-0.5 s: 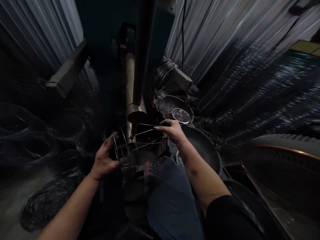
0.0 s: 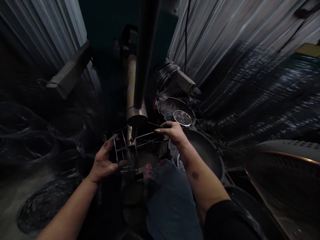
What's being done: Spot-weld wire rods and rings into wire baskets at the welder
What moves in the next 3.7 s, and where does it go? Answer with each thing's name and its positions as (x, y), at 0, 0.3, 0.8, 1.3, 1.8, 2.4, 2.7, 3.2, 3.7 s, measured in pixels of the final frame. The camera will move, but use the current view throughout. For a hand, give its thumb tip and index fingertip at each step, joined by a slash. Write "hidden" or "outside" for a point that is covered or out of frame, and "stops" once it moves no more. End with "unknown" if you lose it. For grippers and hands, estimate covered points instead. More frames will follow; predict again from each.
wire basket with loop handle: (134, 148) (134, 150) (133, 151) (131, 148) (132, 147) (134, 145) (134, 144) (133, 152) (118, 194)
left hand: (125, 160)/(116, 136) (125, 160)/(116, 136) (123, 159)/(109, 135) (123, 158)/(110, 133) (125, 155)/(112, 131) stops
right hand: (155, 130)/(160, 130) (157, 132)/(159, 129) (156, 142)/(161, 140) (150, 137)/(155, 136) (151, 134)/(156, 134) (151, 133)/(156, 132) (151, 132)/(155, 132) (154, 137)/(158, 133) (135, 204)/(138, 197)

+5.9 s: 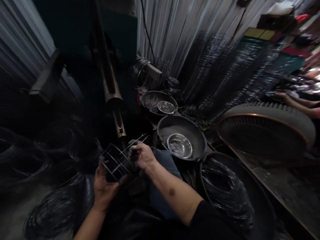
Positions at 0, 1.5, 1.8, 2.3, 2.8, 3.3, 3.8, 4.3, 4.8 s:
wire basket with loop handle: (121, 159) (117, 141) (117, 139) (118, 138) (117, 139) stops
left hand: (126, 173)/(104, 156) (123, 152)/(102, 136) (124, 150)/(102, 134) (124, 149)/(103, 133) (124, 150)/(100, 136) (123, 147)/(100, 134) stops
right hand: (130, 147)/(130, 144) (126, 121)/(129, 124) (126, 119)/(129, 122) (126, 117)/(130, 122) (129, 120)/(133, 123) (125, 117)/(129, 120) (125, 115)/(128, 118) stops

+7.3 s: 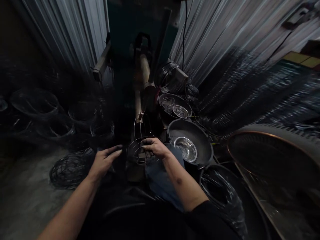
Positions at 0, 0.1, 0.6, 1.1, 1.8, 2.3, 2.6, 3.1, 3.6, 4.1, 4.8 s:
wire basket with loop handle: (139, 145) (141, 144) (146, 141) (150, 139) (139, 166) (139, 169) (141, 172) (142, 171) (142, 162) (144, 159) (145, 156)
left hand: (121, 150)/(120, 146) (131, 145)/(130, 140) (142, 141)/(140, 138) (148, 140)/(145, 131) (142, 147)/(143, 143) (134, 153)/(135, 147) (131, 156)/(133, 149) (137, 134)/(138, 127) (137, 124)/(136, 124) (137, 118)/(135, 121) (137, 115)/(138, 116)
right hand: (141, 147)/(139, 144) (141, 149)/(139, 146) (143, 148)/(140, 145) (149, 149)/(145, 144) (149, 152)/(147, 150) (152, 143)/(152, 133) (152, 143)/(150, 140) (150, 131)/(146, 128) (147, 122)/(144, 121) (148, 116)/(145, 118) (150, 115)/(145, 114)

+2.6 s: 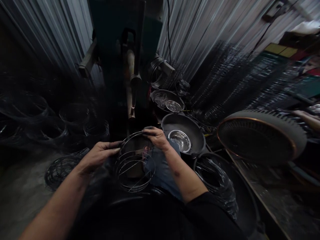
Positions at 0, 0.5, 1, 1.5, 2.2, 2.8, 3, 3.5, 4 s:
wire basket with loop handle: (134, 163) (135, 162) (135, 154) (137, 151) (138, 148) (138, 149) (138, 149) (138, 148) (140, 147)
left hand: (122, 148)/(125, 142) (128, 128)/(129, 121) (128, 119)/(128, 120) (127, 113)/(127, 116) (127, 110)/(129, 111) stops
right hand: (143, 135)/(141, 133) (141, 124)/(137, 122) (138, 117)/(135, 116) (138, 111)/(137, 113) (141, 110)/(136, 109) stops

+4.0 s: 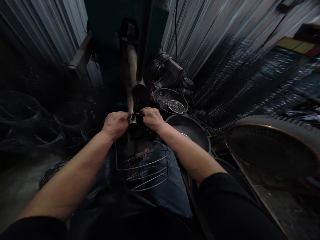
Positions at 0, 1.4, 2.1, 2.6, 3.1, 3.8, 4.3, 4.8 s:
wire basket with loop handle: (142, 159) (139, 155) (143, 160) (134, 154) (129, 156) (126, 150) (123, 152) (123, 148)
short wire piece: hidden hidden hidden hidden hidden hidden (186, 150) (158, 146)
left hand: (128, 119)/(130, 120) (126, 119)/(124, 116) (117, 137)/(119, 138) (116, 160)/(119, 159) (116, 158)/(115, 157) (114, 148)/(112, 147) (109, 149)/(109, 146) (114, 146)/(111, 145)
right hand: (143, 115)/(139, 115) (151, 117)/(153, 117) (155, 128)/(157, 128) (162, 132)/(162, 130) (177, 144)/(179, 144) (192, 149)/(192, 148) (183, 151)/(183, 150) (160, 147)/(160, 149)

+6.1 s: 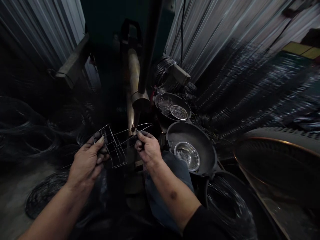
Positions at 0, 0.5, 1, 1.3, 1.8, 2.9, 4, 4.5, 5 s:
wire basket with loop handle: (117, 143) (116, 144) (113, 143) (120, 165) hidden (119, 170) (114, 148) (114, 144) (112, 142)
short wire piece: hidden hidden hidden hidden hidden (190, 168) (137, 138) (136, 131) hidden
left hand: (106, 138)/(104, 139) (106, 135)/(103, 141) (104, 135)/(101, 140) (96, 159)/(106, 155) unknown
right hand: (137, 133)/(140, 133) (122, 148)/(123, 146) (116, 157)/(115, 157) (127, 173)/(125, 173) (168, 147)/(167, 147) (186, 169)/(185, 170) (137, 140)/(139, 142) (136, 133)/(139, 135) (119, 153)/(120, 151)

